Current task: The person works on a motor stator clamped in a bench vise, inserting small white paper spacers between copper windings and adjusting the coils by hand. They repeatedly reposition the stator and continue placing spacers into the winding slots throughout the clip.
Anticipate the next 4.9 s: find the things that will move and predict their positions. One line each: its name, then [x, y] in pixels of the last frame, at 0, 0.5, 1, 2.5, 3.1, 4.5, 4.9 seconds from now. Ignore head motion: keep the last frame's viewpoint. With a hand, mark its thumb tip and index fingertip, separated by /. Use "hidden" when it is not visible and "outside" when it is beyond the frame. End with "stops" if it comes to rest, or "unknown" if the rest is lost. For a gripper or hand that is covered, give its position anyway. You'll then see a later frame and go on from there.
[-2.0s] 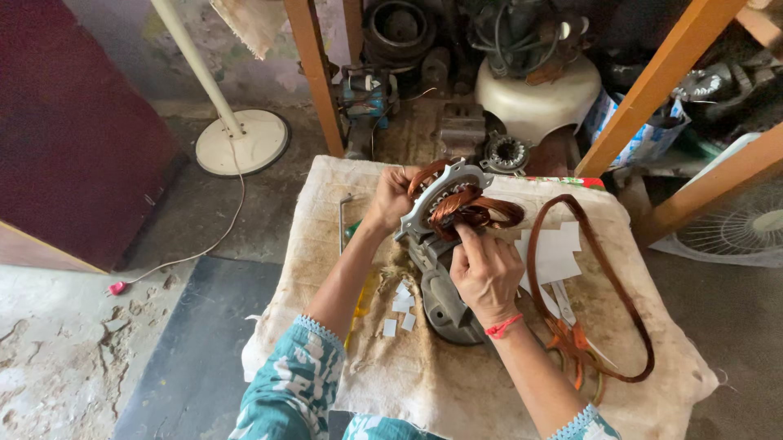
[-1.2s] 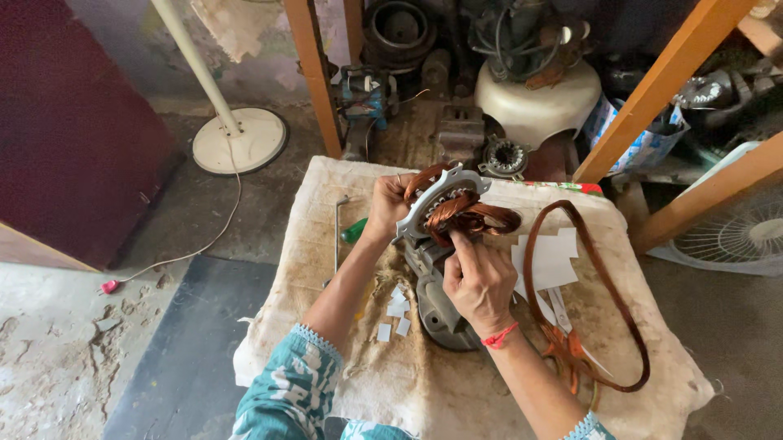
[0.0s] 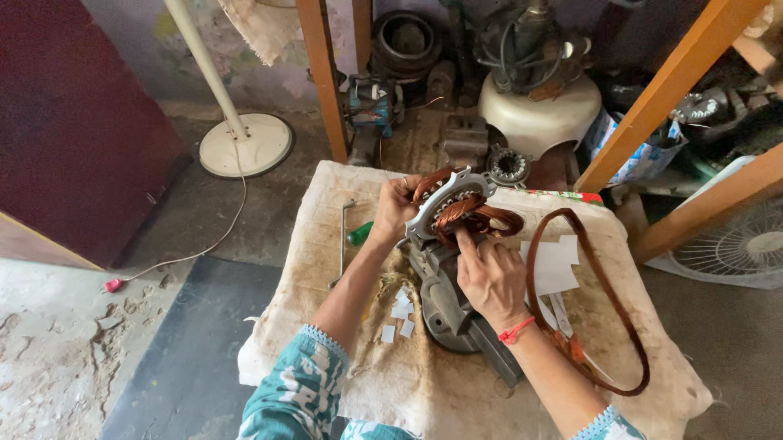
right hand: [465, 248]/[460, 219] [469, 248]/[461, 227] [466, 249]/[468, 210] [468, 249]/[465, 223] [466, 249]/[462, 216] [493, 255]/[482, 218] [456, 264]/[450, 218]

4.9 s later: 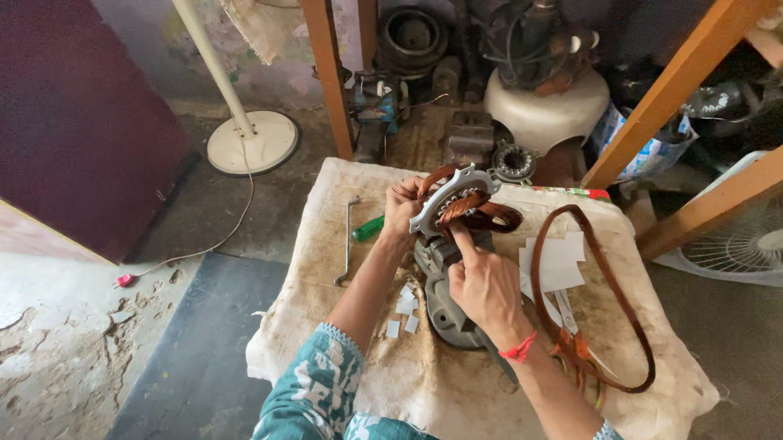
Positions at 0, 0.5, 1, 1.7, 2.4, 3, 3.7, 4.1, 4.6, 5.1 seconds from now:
right hand: [461, 260]/[455, 215] [468, 253]/[459, 216] [464, 252]/[458, 212] [470, 261]/[466, 227] [468, 257]/[469, 227] [457, 257]/[464, 222] [451, 264]/[469, 225] [458, 267]/[474, 226] [448, 256]/[461, 229] [460, 260]/[470, 231]

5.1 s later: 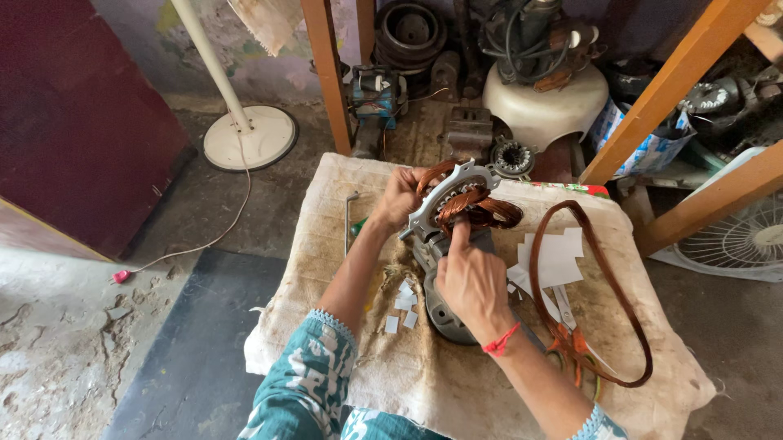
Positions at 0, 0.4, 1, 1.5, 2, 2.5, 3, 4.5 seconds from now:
right hand: [456, 257]/[467, 228] [461, 258]/[469, 220] [446, 248]/[456, 225] [465, 255]/[467, 213] [469, 245]/[470, 219] [457, 253]/[453, 215] [464, 246]/[461, 216] [466, 239]/[459, 214]

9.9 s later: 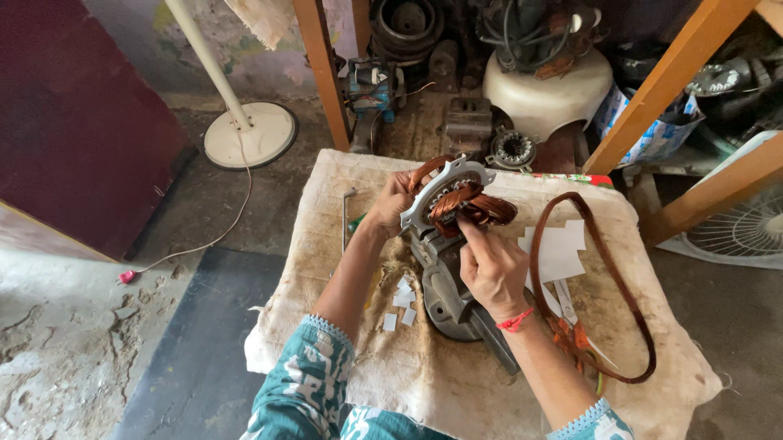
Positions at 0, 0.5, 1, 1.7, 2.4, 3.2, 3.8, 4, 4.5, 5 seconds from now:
small white paper spacer: [401, 298] [401, 298] [401, 298] [401, 298] [401, 298] [401, 298] [401, 298] [401, 298] [433, 284] [476, 264]
right hand: [471, 235]/[462, 216] [474, 240]/[465, 218] [472, 236]/[464, 215] [473, 237]/[460, 217] [474, 237]/[462, 218] [466, 237]/[465, 224] [424, 316]/[421, 297] [407, 311]/[403, 297] [394, 308]/[400, 312] [480, 270]/[477, 257]

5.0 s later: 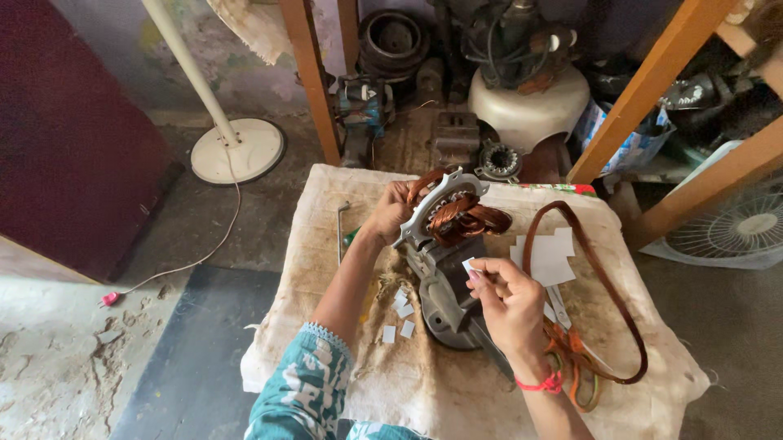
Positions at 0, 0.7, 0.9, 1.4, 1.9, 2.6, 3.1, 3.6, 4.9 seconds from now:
small white paper spacer: [471, 268] [489, 260] [489, 259] [486, 267] [471, 275] [465, 276] [452, 276] [446, 265] hidden
left hand: [421, 219]/[431, 200] [421, 218]/[431, 198] [415, 220]/[431, 200] [400, 207]/[404, 182] [469, 279]/[470, 282] [458, 274]/[460, 277] [451, 279]/[451, 272] [447, 262]/[445, 264] [426, 211]/[432, 189]
right hand: [475, 273]/[472, 260] [481, 262]/[483, 253] [480, 261]/[484, 253] [480, 270]/[494, 259] [475, 278]/[473, 273] [467, 285]/[470, 273] [462, 281]/[462, 272] [453, 270]/[450, 263] [460, 225]/[466, 231]

